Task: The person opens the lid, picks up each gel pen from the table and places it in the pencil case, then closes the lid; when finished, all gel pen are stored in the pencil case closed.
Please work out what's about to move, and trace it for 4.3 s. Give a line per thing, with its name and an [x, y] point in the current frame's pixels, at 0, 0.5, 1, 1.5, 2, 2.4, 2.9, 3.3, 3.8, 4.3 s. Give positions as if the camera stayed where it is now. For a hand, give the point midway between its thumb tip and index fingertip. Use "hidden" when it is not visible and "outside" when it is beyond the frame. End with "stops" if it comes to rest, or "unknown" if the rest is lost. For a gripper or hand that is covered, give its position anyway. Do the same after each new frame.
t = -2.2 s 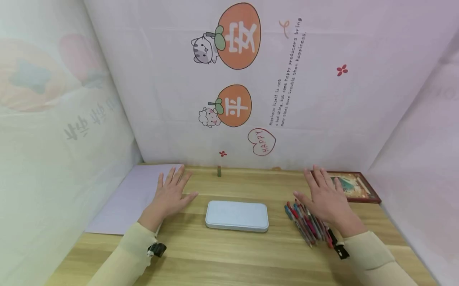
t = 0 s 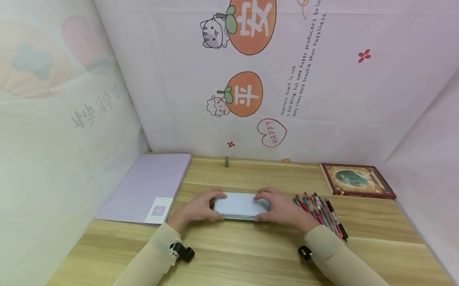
left hand: [230, 207] [235, 203] [236, 205] [237, 206] [236, 205] [236, 203] stops
right hand: [258, 210] [255, 207] [254, 206] [254, 207] [251, 203] stops

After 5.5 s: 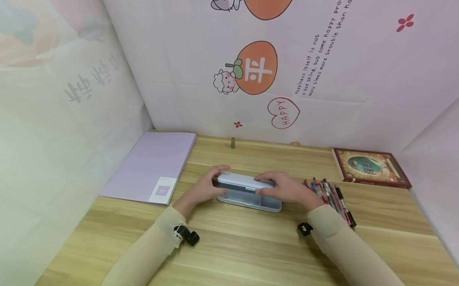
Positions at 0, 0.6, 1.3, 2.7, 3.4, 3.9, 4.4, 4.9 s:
light blue pencil case: [248, 191] [250, 191] [251, 185] stops
left hand: [234, 179] [230, 179] [228, 176] [230, 187] stops
right hand: [259, 185] [265, 177] [276, 163] [302, 162] [341, 178] [350, 195] [350, 198] [351, 202]

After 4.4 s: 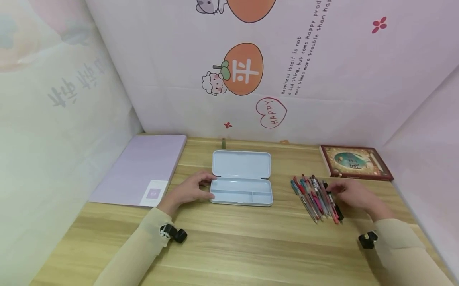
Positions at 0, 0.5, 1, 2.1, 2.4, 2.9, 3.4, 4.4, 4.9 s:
black gel pen: [334, 201] [337, 204] [337, 205] [353, 208] [354, 207] [341, 194] [307, 181] [253, 178] [243, 180]
right hand: [336, 193] [337, 196] [341, 199] [363, 210] [363, 210] [351, 198] [319, 185] [264, 180] [253, 182]

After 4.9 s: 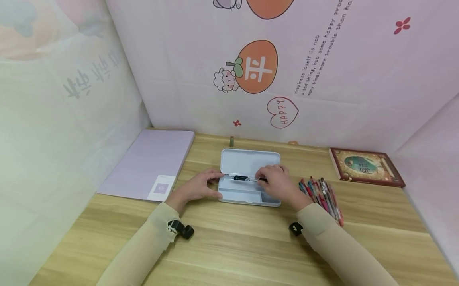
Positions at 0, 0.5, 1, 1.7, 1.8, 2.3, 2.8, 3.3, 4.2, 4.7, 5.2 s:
pink gel pen: [335, 204] [335, 204] [335, 204] [335, 204] [335, 204] [335, 204] [335, 204] [339, 202] [349, 200] [337, 190] [305, 182]
right hand: [261, 182] [261, 184] [260, 182] [264, 183] [270, 182] [315, 184] [341, 197] [342, 202] [349, 201] [338, 191] [309, 183]

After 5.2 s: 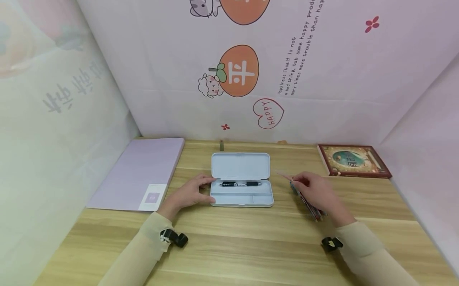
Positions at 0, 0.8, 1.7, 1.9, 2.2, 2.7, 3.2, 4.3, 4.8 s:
pink gel pen: [293, 180] [263, 182] [250, 186] [248, 186] [247, 187] stops
right hand: [297, 181] [266, 184] [252, 188] [251, 188] [251, 189] [251, 190] [251, 190] [275, 178] [304, 180]

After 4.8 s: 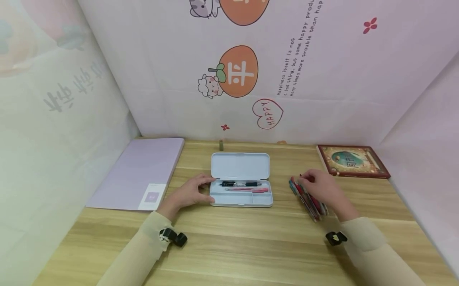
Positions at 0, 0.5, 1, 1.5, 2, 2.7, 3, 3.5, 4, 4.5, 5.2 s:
maroon and white gel pen: [318, 194] [318, 194] [318, 194] [318, 193] [317, 194] [314, 191] [314, 185] [300, 180] [283, 181] [255, 184] [244, 187]
right hand: [303, 180] [317, 192] [323, 197] [325, 199] [325, 200] [323, 195] [320, 190] [309, 184] [292, 185] [267, 188] [253, 189]

